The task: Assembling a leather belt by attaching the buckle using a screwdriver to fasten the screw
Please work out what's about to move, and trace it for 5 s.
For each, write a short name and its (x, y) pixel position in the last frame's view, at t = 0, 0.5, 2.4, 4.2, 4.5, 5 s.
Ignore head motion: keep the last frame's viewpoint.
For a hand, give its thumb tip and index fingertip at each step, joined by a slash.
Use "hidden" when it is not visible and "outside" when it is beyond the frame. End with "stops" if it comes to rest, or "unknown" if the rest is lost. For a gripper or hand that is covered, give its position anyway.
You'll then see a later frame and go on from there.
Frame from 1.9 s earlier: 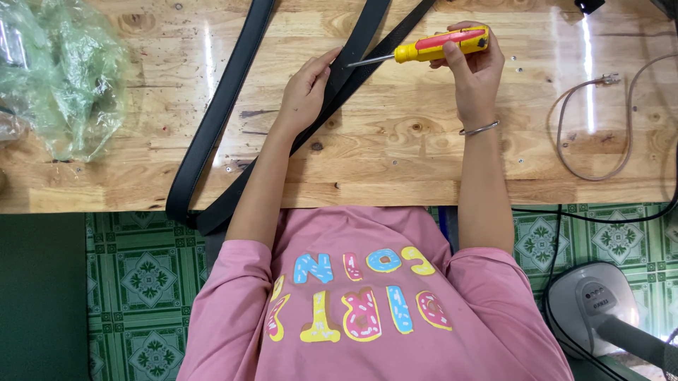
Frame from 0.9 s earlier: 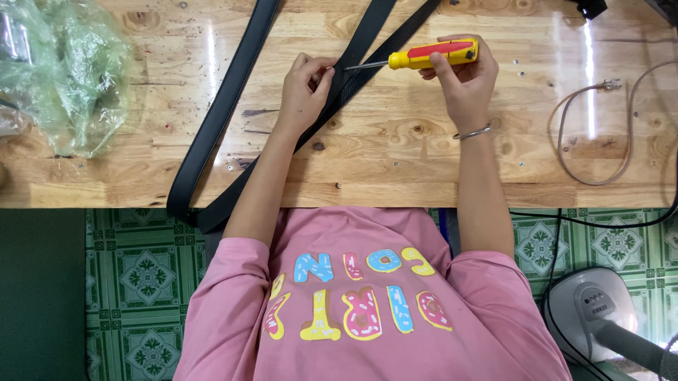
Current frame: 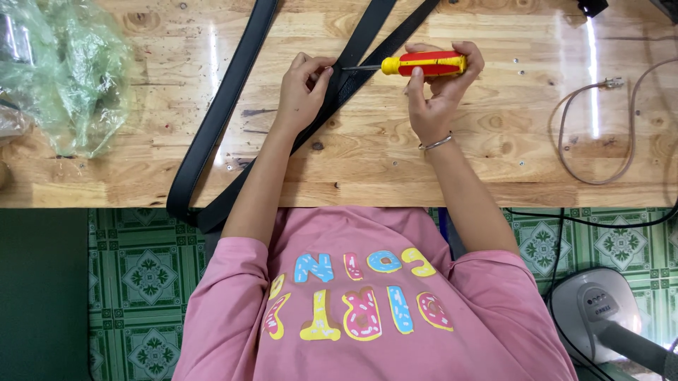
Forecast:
yellow and red screwdriver: (413, 65) (426, 62) (321, 42) (329, 48) (332, 47) (338, 45)
black leather belt with black buckle: (339, 80) (340, 80) (317, 100) stops
left hand: (329, 69)/(338, 62) (330, 69)/(338, 60) (320, 108)/(306, 95) stops
right hand: (416, 66)/(449, 48) (441, 51)/(466, 51) (303, 19)/(324, 18) (327, 17)/(335, 25) unknown

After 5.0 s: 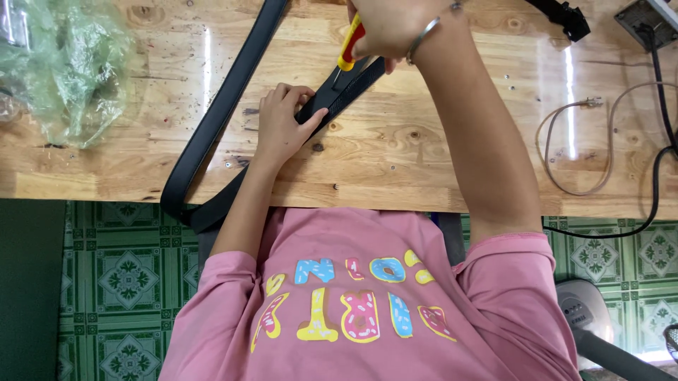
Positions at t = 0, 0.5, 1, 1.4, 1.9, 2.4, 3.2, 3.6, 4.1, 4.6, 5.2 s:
yellow and red screwdriver: (349, 51) (317, 51) (393, 35) (391, 46) (411, 47) (359, 72) (291, 156) (296, 150) (312, 125) (310, 119) (311, 104)
black leather belt with black buckle: (324, 101) (322, 98) (318, 100) (320, 99) (280, 140) (272, 130) (249, 112) (250, 111) (251, 110) (253, 104) (253, 104)
left hand: (325, 110)/(313, 95) (324, 110)/(312, 96) (322, 110)/(307, 97) (322, 119)/(307, 96) (247, 178)/(235, 171) (262, 132)/(262, 130) (241, 103)/(243, 97) (242, 104)/(244, 97) (243, 106)/(246, 96) (248, 107)/(242, 96) (247, 103)/(242, 97)
right hand: (358, 49)/(359, 34) (281, 6)/(307, 8) (382, 15)/(391, 10) (397, 18)/(399, 22) (425, 21)/(427, 23) (381, 47)/(363, 55) (287, 180)/(283, 164) (300, 164)/(287, 156) (312, 127)/(303, 122) (302, 128)/(314, 113) (313, 112)/(340, 87)

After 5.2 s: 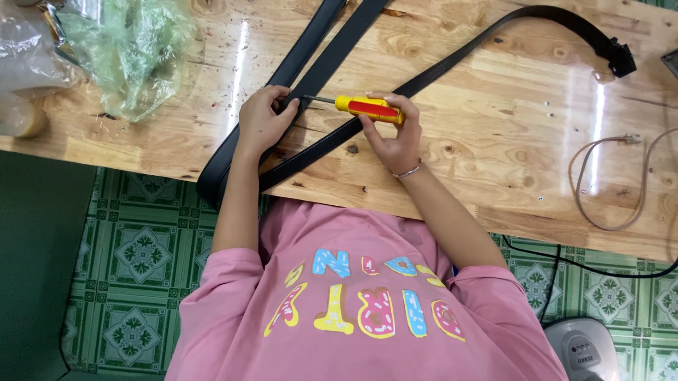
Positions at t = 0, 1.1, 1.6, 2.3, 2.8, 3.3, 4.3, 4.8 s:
yellow and red screwdriver: (360, 107) (368, 98) (370, 111) (363, 106) (363, 115) (365, 116) (399, 65) (364, 99)
black leather belt with black buckle: (300, 101) (304, 94) (306, 93) (306, 92) (304, 93) (304, 97) (290, 111) (289, 110)
left hand: (296, 99)/(290, 93) (295, 97)/(296, 92) (298, 99)/(297, 94) (297, 98)/(294, 94) (296, 98)/(293, 94) (297, 103)/(296, 96) (271, 91)/(281, 97) (272, 92)/(283, 95)
right hand: (360, 115)/(391, 94) (374, 109)/(402, 83) (377, 126)/(394, 104) (372, 119)/(381, 104) (368, 123)/(373, 122) (371, 116)/(368, 132) (419, 63)/(408, 56) (383, 88)/(369, 90)

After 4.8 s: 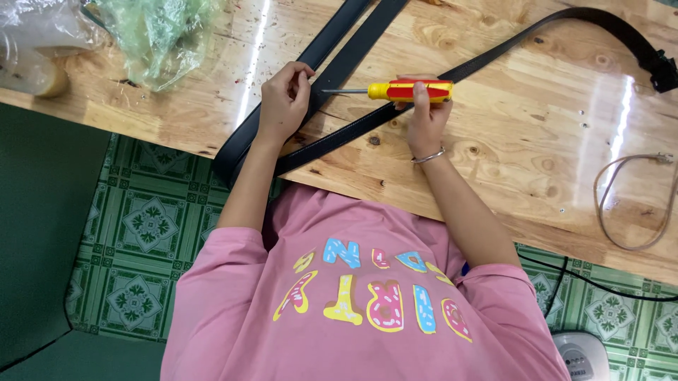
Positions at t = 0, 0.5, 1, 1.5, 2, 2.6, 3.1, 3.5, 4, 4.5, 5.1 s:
yellow and red screwdriver: (397, 91) (389, 98) (384, 95) (389, 87) (394, 77) (386, 90) (378, 101) (381, 94) (386, 95) (383, 94) (385, 100)
black leather belt with black buckle: (318, 95) (319, 94) (320, 93) (322, 90) (331, 83) (329, 84) (327, 87) (325, 87) (323, 93) (325, 90) (327, 86)
left hand: (303, 74)/(313, 78) (306, 77)/(315, 81) (313, 77)/(318, 75) (312, 79)/(320, 75) (319, 81)/(322, 76) (314, 82)/(323, 81) (315, 83)/(323, 81) (310, 80)/(320, 76) (311, 92)/(316, 77) (319, 101)/(319, 83) (321, 98)/(327, 89)
right hand: (419, 82)/(403, 82) (405, 92)/(410, 83) (393, 98)/(423, 77) (394, 82)/(436, 64) (414, 77)/(450, 39) (404, 99)/(435, 61) (395, 115)/(407, 80) (397, 103)/(423, 71) (403, 105)/(436, 73) (402, 105)/(433, 74) (389, 109)/(419, 85)

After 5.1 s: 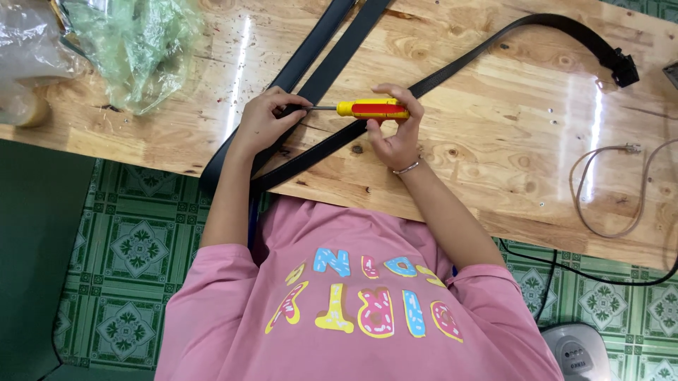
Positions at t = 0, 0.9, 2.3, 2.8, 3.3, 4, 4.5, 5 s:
yellow and red screwdriver: (363, 109) (361, 107) (353, 116) (357, 108) (349, 117) (355, 113) (356, 110) (360, 107)
right hand: (368, 117)/(394, 93) (367, 116)/(404, 84) (354, 127)/(388, 97) (359, 116)/(392, 90) (346, 125)/(373, 100) (361, 122)/(391, 92) (366, 120)/(404, 88) (370, 118)/(404, 84)

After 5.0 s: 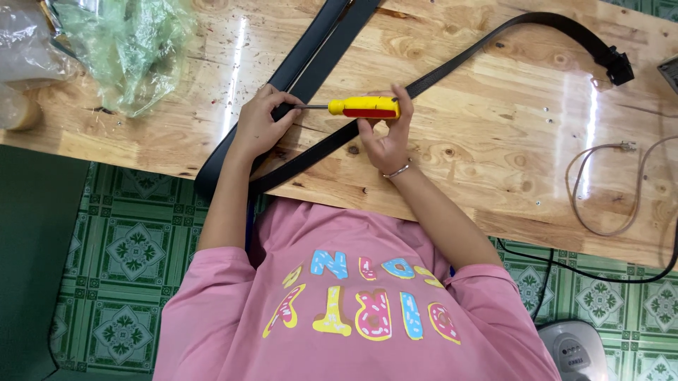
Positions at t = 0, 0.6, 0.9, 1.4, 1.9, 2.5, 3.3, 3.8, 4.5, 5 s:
yellow and red screwdriver: (355, 107) (353, 107) (352, 110) (353, 109) (355, 107) (360, 100) (364, 100) (367, 110) (351, 121) (353, 118)
black leather belt with black buckle: (301, 93) (301, 93) (301, 93) (301, 93) (304, 90) (303, 93) (296, 105) (304, 115) (302, 107) (301, 107)
left hand: (298, 110)/(301, 103) (301, 112)/(301, 103) (299, 108)/(301, 103) (300, 108)/(301, 103) (303, 113)/(305, 99) (302, 109)/(304, 100) (273, 88)/(286, 80) (294, 121)/(303, 101) (289, 116)/(296, 99) (289, 117)/(295, 99)
right hand: (365, 118)/(399, 84) (370, 110)/(386, 86) (355, 122)/(391, 85) (363, 118)/(395, 81) (364, 117)/(393, 83) (368, 106)/(405, 73) (371, 102)/(404, 76) (370, 116)/(407, 97) (346, 135)/(372, 123) (349, 126)/(380, 112)

